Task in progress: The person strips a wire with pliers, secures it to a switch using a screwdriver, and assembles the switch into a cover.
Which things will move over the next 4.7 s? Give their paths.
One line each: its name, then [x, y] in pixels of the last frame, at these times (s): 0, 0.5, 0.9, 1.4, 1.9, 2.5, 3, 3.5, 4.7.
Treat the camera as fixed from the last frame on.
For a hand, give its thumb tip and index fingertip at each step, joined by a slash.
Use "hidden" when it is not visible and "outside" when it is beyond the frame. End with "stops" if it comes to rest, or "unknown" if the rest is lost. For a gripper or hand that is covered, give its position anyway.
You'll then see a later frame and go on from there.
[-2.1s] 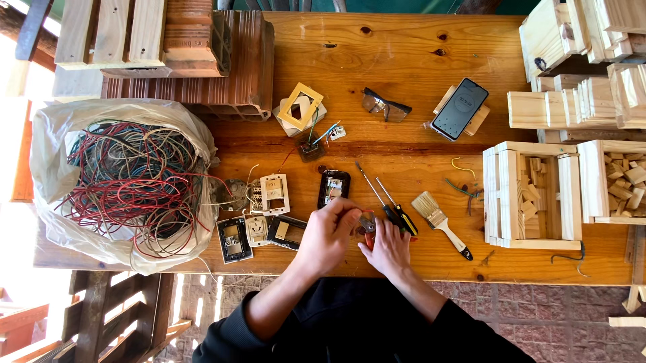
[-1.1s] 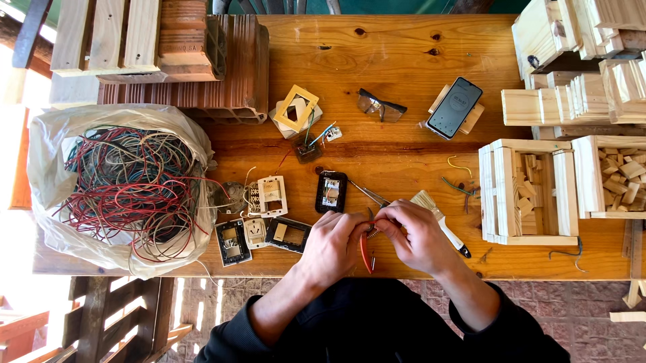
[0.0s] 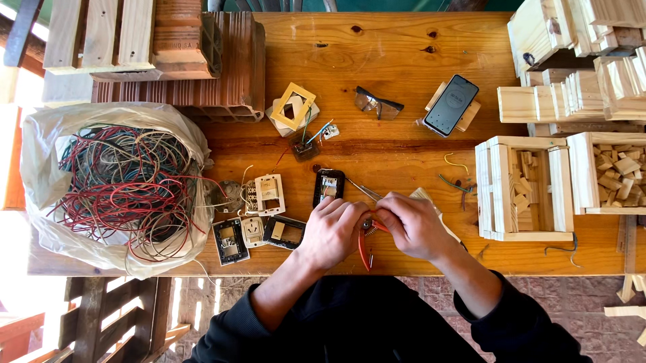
red-handled pliers: [368, 233] [368, 233] [368, 233] [368, 233] [368, 233] [368, 233] [367, 232] [382, 251] [375, 248]
short red wire: [371, 213] [373, 216] [374, 219] [372, 222] [374, 227] [361, 222] [369, 226] [362, 221] [362, 222]
left hand: [368, 213]/[367, 213] [367, 219]/[369, 215] [364, 224]/[370, 219] [370, 223]/[369, 222] [368, 226]/[370, 225] [357, 220]/[359, 222] [363, 230]/[363, 230] [352, 218]/[355, 221] [356, 223]/[358, 221]
right hand: [378, 210]/[374, 212] [379, 215]/[373, 220] [378, 217]/[376, 231] [376, 223]/[371, 219] [381, 227]/[368, 230] [357, 241]/[375, 221] [363, 252]/[377, 232] [384, 280]/[365, 255] [378, 273]/[361, 256]

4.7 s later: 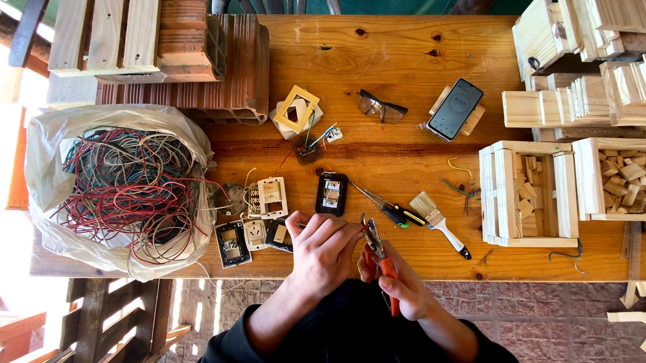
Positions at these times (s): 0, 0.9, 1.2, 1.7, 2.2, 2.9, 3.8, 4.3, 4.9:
red-handled pliers: [382, 258] [384, 260] [383, 263] [362, 237] [364, 242] [364, 242] [364, 242] [365, 237] [390, 253]
short red wire: [365, 228] [363, 226] [331, 213] [351, 216] [366, 219] [369, 226] [368, 219] [372, 220] [371, 214]
left hand: [359, 228]/[362, 227] [356, 224]/[360, 227] [347, 238]/[357, 234] [347, 209]/[350, 208] [361, 223]/[362, 221] [362, 226]/[364, 227] [364, 223]/[363, 221] [364, 222]/[363, 216] [366, 217]/[364, 219]
right hand: [381, 279]/[364, 261] [380, 280]/[366, 264] [381, 281]/[367, 265] [360, 249]/[372, 226] [367, 224]/[364, 208] [379, 224]/[375, 223] [386, 211]/[375, 213] [357, 265]/[376, 230] [395, 270]/[376, 251]

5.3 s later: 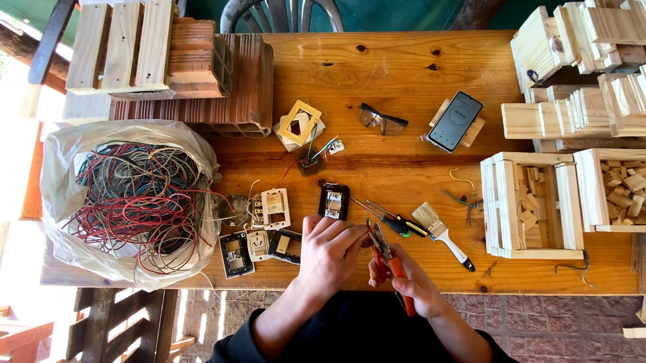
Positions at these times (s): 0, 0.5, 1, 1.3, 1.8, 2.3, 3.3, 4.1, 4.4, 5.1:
left hand: [363, 228]/[367, 230] [364, 229]/[363, 234] [364, 235]/[359, 244] [357, 236]/[356, 247] [361, 233]/[360, 236] [365, 235]/[363, 228] [353, 225]/[365, 218] [365, 235]/[364, 238] [366, 240]/[363, 231] [359, 232]/[362, 246]

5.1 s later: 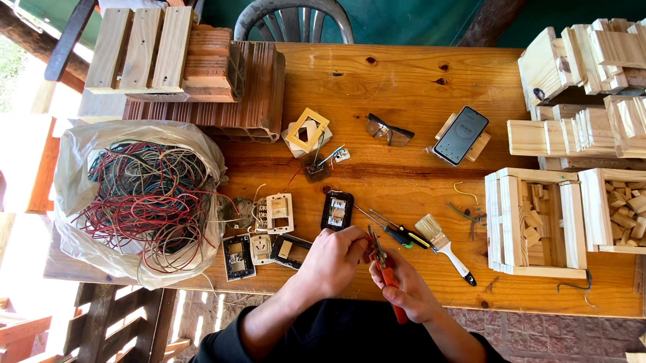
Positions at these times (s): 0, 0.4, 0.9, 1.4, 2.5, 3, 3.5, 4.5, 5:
red-handled pliers: [385, 267] [386, 267] [377, 265] [372, 254] stops
short red wire: [371, 238] [373, 234] [349, 209] [367, 230] [270, 202] [377, 243] [385, 248] [384, 244] [383, 236]
left hand: [363, 241]/[366, 254] [363, 237]/[366, 238] [343, 212]/[344, 213] [352, 230]/[363, 228] [256, 208]/[267, 208] [372, 247]/[373, 245] [386, 251]/[380, 250] [375, 244]/[377, 245] [377, 236]/[378, 236]
right hand: [385, 290]/[368, 263] [388, 289]/[370, 264] [365, 282]/[366, 259] [362, 264]/[383, 236] [510, 247]/[494, 255] [416, 229]/[414, 218] [392, 251]/[389, 248] [390, 246]/[391, 245] [391, 243]/[390, 234]

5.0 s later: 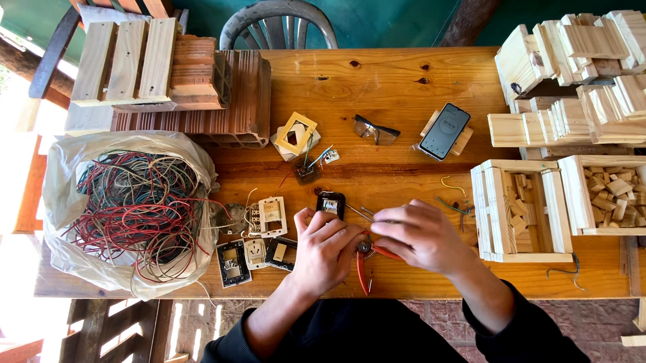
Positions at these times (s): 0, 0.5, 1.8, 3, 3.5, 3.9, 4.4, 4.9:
short red wire: [367, 231] [370, 233] [366, 228] [364, 227] [347, 221] [342, 250] [338, 273] [372, 226]
left hand: [362, 231]/[363, 231] [366, 234]/[366, 233] [358, 229]/[358, 230] [359, 230]/[358, 232] [337, 226]/[334, 226] [331, 250]/[328, 253] [335, 274]/[330, 274] [344, 235]/[314, 217]
right hand: [376, 237]/[374, 229] [386, 234]/[388, 243] [376, 231]/[372, 218] [370, 228]/[370, 226] [360, 215]/[361, 215] [354, 242]/[358, 248] [340, 279]/[347, 279] [366, 229]/[364, 226]

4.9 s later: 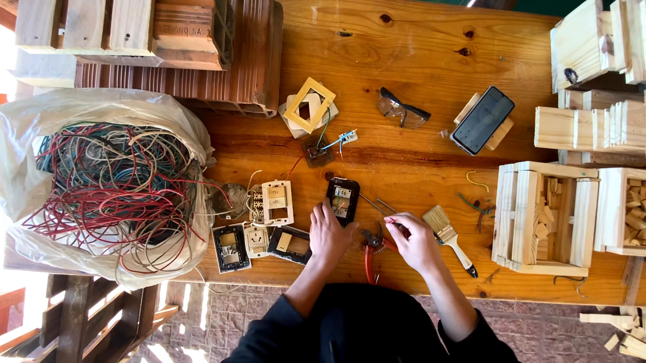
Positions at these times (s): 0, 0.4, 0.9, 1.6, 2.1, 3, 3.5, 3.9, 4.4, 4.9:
short red wire: [394, 222] [392, 220] [425, 265] [426, 270] [421, 264] [409, 267] [407, 247] [416, 233] [389, 211] [352, 215]
black switch with white module: [341, 201] [341, 200] [382, 248] [394, 262] [395, 262] [392, 263] [391, 257] [391, 255] [397, 251] [371, 261]
left hand: [358, 224]/[325, 200] [354, 222]/[328, 198] [381, 267]/[357, 233] [394, 279]/[371, 241] [386, 283]/[372, 242] [388, 280]/[371, 243] [385, 277]/[368, 236] [383, 272]/[369, 234] [381, 278]/[374, 232] [355, 223]/[360, 205]
right hand: [387, 224]/[385, 221] [384, 218]/[381, 213] [408, 254]/[408, 252] [415, 263]/[417, 263] [412, 259]/[412, 257] [407, 250]/[400, 251] [402, 251]/[400, 243] [399, 246]/[400, 242] [407, 239]/[398, 238] [378, 252]/[378, 247]

